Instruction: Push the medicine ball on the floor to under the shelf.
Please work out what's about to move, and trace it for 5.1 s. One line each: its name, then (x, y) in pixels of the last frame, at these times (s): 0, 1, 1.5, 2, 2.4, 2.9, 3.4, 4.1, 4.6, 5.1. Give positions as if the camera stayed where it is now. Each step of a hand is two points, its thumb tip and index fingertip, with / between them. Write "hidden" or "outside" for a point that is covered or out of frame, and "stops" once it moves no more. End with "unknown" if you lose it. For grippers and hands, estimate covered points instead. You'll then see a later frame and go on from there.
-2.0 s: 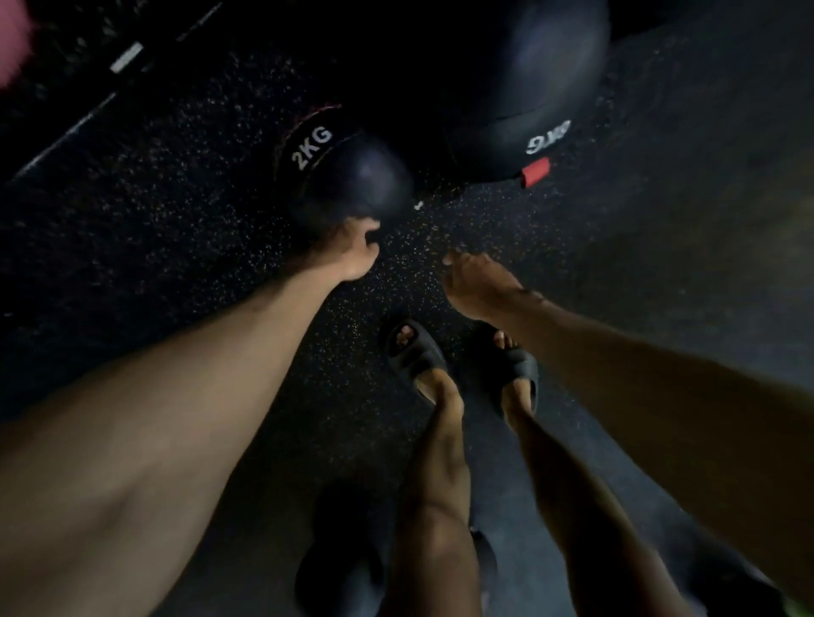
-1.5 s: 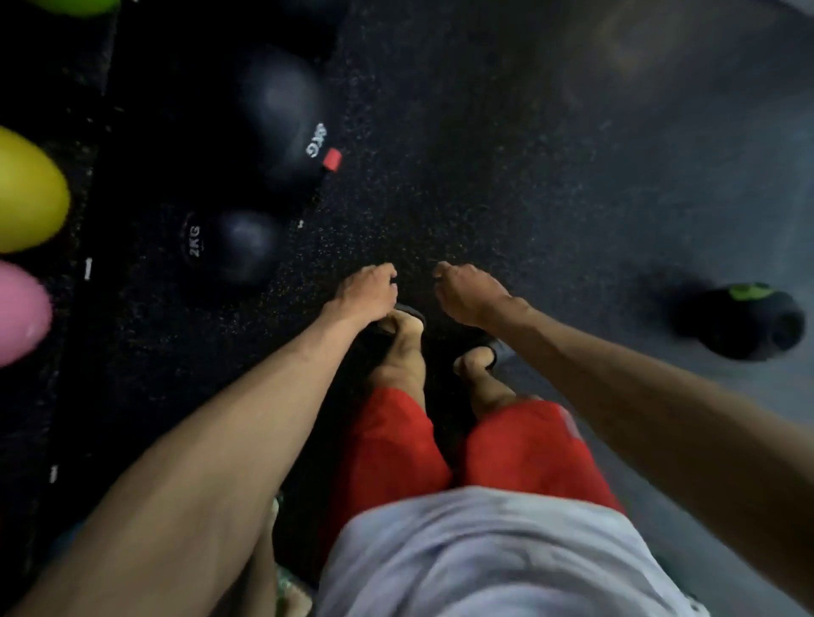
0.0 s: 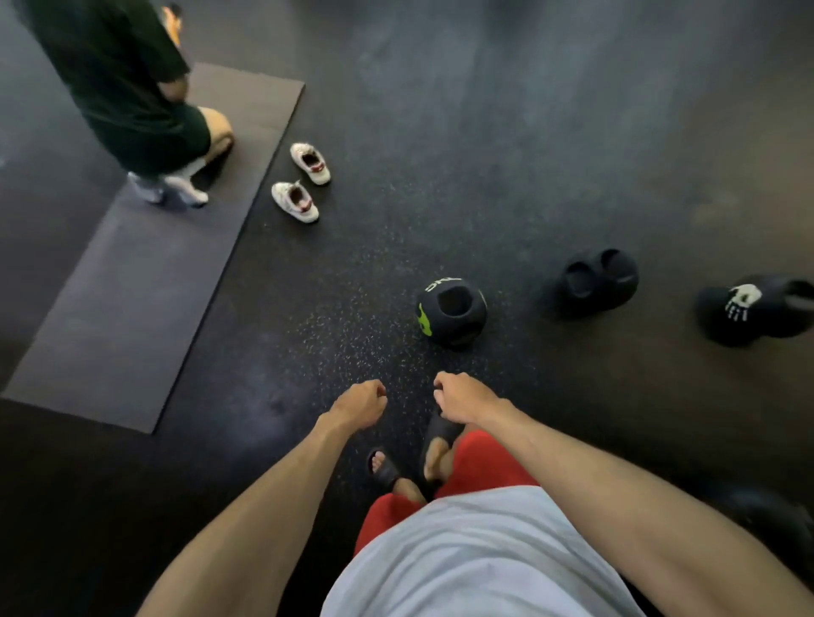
black 5KG medicine ball with green handprint: (452, 312) (452, 312) (452, 312) (452, 310) (445, 320) (458, 367) (468, 392) (485, 444) (484, 466) (484, 505)
right hand: (438, 390)/(439, 387) (498, 252)/(495, 260) (466, 266)/(461, 270) (452, 307)/(450, 329) (437, 336)/(432, 350) (457, 371)/(443, 389) (467, 381)/(451, 408) (493, 456)/(472, 465) (494, 472)/(473, 492) (491, 500)/(475, 521)

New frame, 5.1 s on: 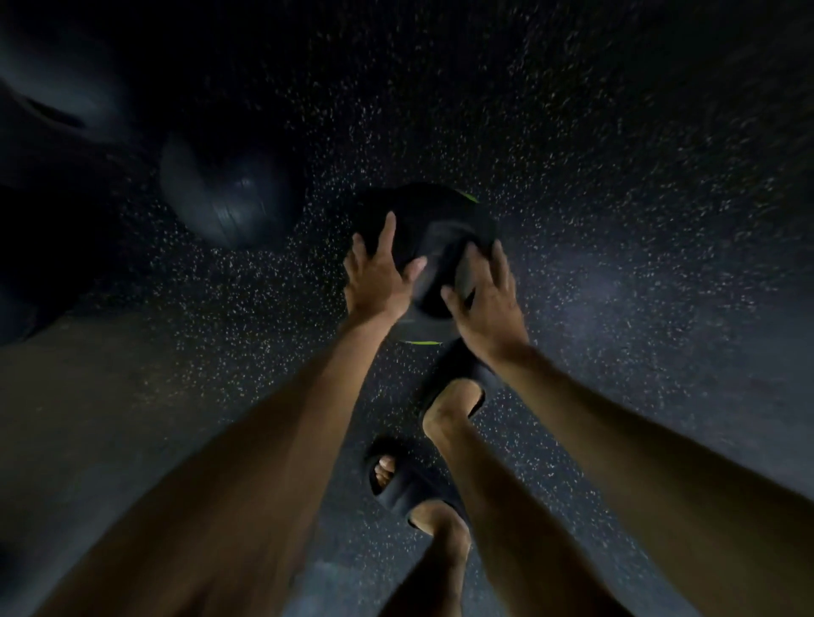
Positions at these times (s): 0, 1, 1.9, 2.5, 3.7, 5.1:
black 5KG medicine ball with green handprint: (429, 263) (465, 99) outside outside outside outside
left hand: (417, 250)/(384, 209) (489, 63)/(444, 24) outside outside outside outside
right hand: (443, 291)/(471, 246) (472, 134)/(529, 97) outside outside outside outside

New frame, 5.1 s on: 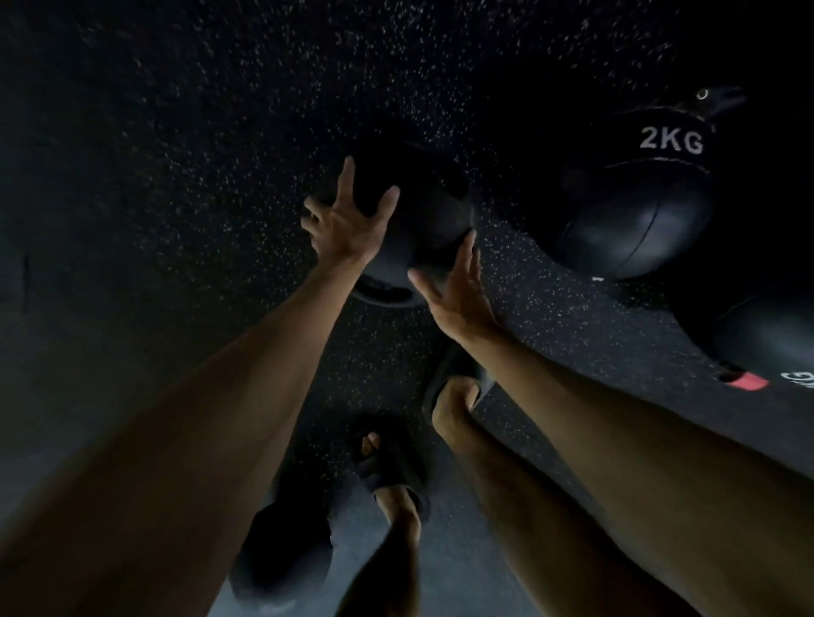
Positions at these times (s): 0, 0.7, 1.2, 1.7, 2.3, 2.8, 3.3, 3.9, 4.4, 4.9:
black 5KG medicine ball with green handprint: (397, 223) (443, 127) (464, 106) (453, 72) (496, 86) (477, 87) stops
left hand: (390, 184)/(343, 156) (432, 94)/(380, 49) (472, 73)/outside (424, 24)/outside (510, 16)/outside (367, 70)/(401, 48) outside outside outside outside
right hand: (409, 270)/(469, 232) (482, 140)/(494, 171) (456, 149)/(461, 180) (454, 71)/(514, 123) (466, 76)/(464, 153) (446, 142)/(456, 152) unknown

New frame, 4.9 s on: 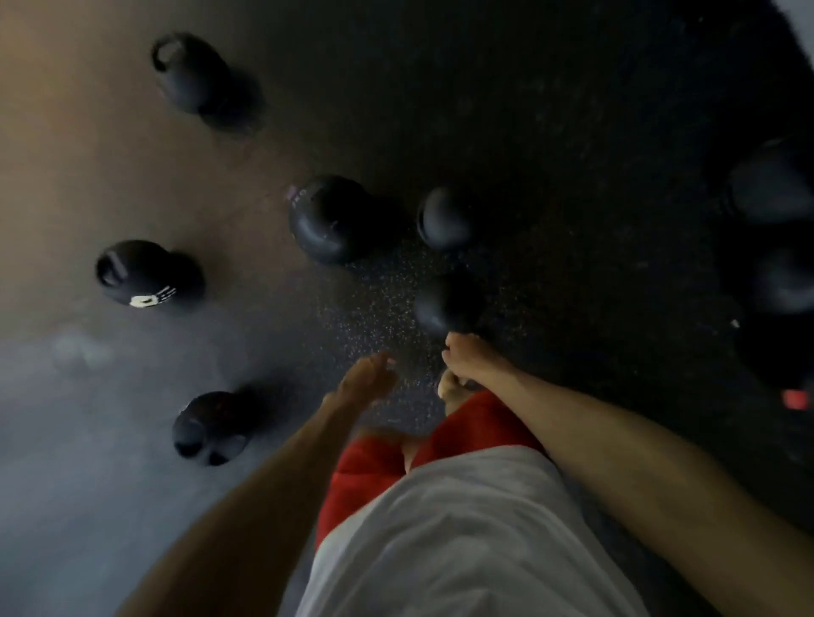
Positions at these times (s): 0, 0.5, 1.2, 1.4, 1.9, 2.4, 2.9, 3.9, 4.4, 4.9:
small plain black medicine ball: (448, 304) (448, 304) (451, 299) (461, 292) (469, 280) (492, 264) (516, 248) (572, 199) (599, 170) (619, 146)
left hand: (388, 368)/(393, 361) (430, 332)/(433, 329) (417, 302)/(427, 294) (421, 297)/(433, 291) (444, 306)/(462, 288) (493, 268)/(510, 247) (515, 253)/(525, 218) (575, 193)/(580, 171) (599, 169)/(597, 146) (626, 139)/(617, 122)
right hand: (445, 352)/(451, 352) (465, 343)/(467, 346) (431, 316)/(455, 306) (451, 289)/(478, 287) (485, 277)/(496, 276) (483, 280)/(515, 275) (542, 236)/(551, 243) (569, 202)/(598, 196) (613, 162)/(634, 170) (609, 156)/(644, 152)

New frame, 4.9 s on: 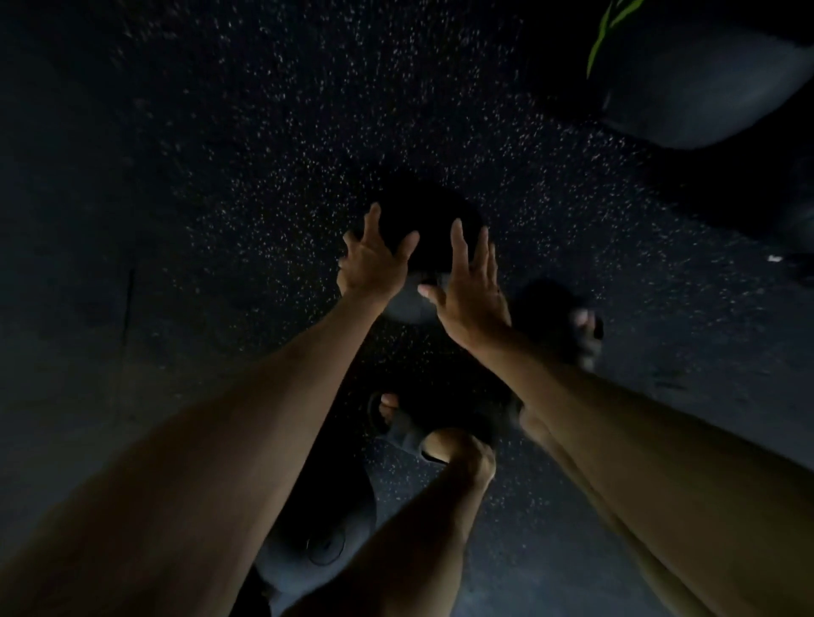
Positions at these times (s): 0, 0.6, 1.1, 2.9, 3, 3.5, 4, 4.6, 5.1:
small plain black medicine ball: (417, 254) (457, 173) (486, 107) outside outside outside outside hidden hidden
left hand: (414, 232)/(371, 204) (471, 146)/(404, 125) (481, 100)/(430, 79) outside outside unknown
right hand: (420, 286)/(461, 225) (490, 142)/(511, 123) (519, 78)/(547, 95) outside/(594, 10) outside/(592, 6) unknown

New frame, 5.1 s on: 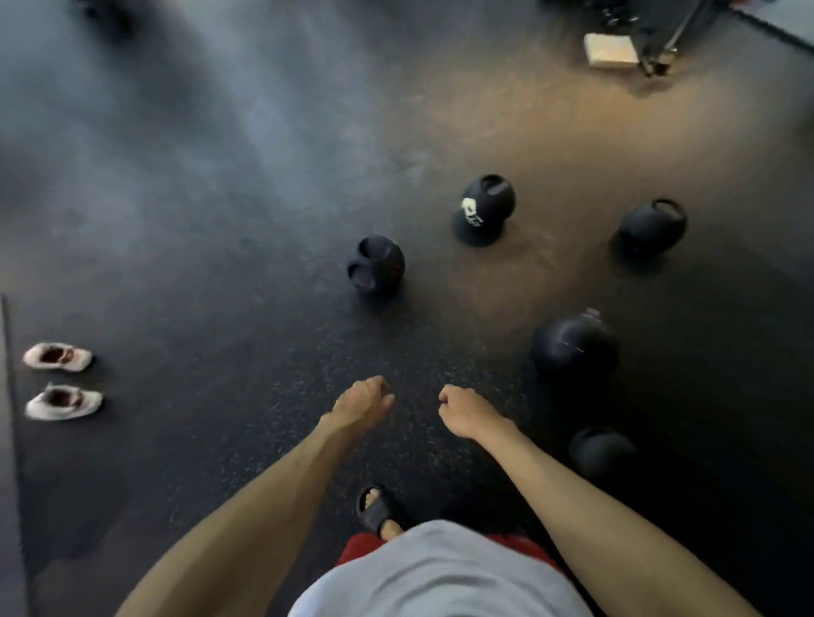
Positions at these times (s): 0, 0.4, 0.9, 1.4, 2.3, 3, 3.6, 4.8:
black 6KG medicine ball with handles: (376, 265) (376, 265) (376, 265) (376, 265) (376, 265) (376, 265) (380, 274) (419, 349)
left hand: (385, 394)/(378, 391) (297, 340)/(295, 341) (264, 221)/(261, 226) (311, 157)/(313, 162) (369, 151)/(372, 159) (382, 213)/(387, 221) (374, 241)/(399, 247) (426, 328)/(443, 338)
right hand: (440, 402)/(435, 396) (347, 331)/(349, 332) (315, 226)/(316, 233) (345, 174)/(349, 182) (354, 180)/(356, 188) (358, 219)/(355, 236) (370, 246)/(361, 265) (425, 343)/(420, 362)

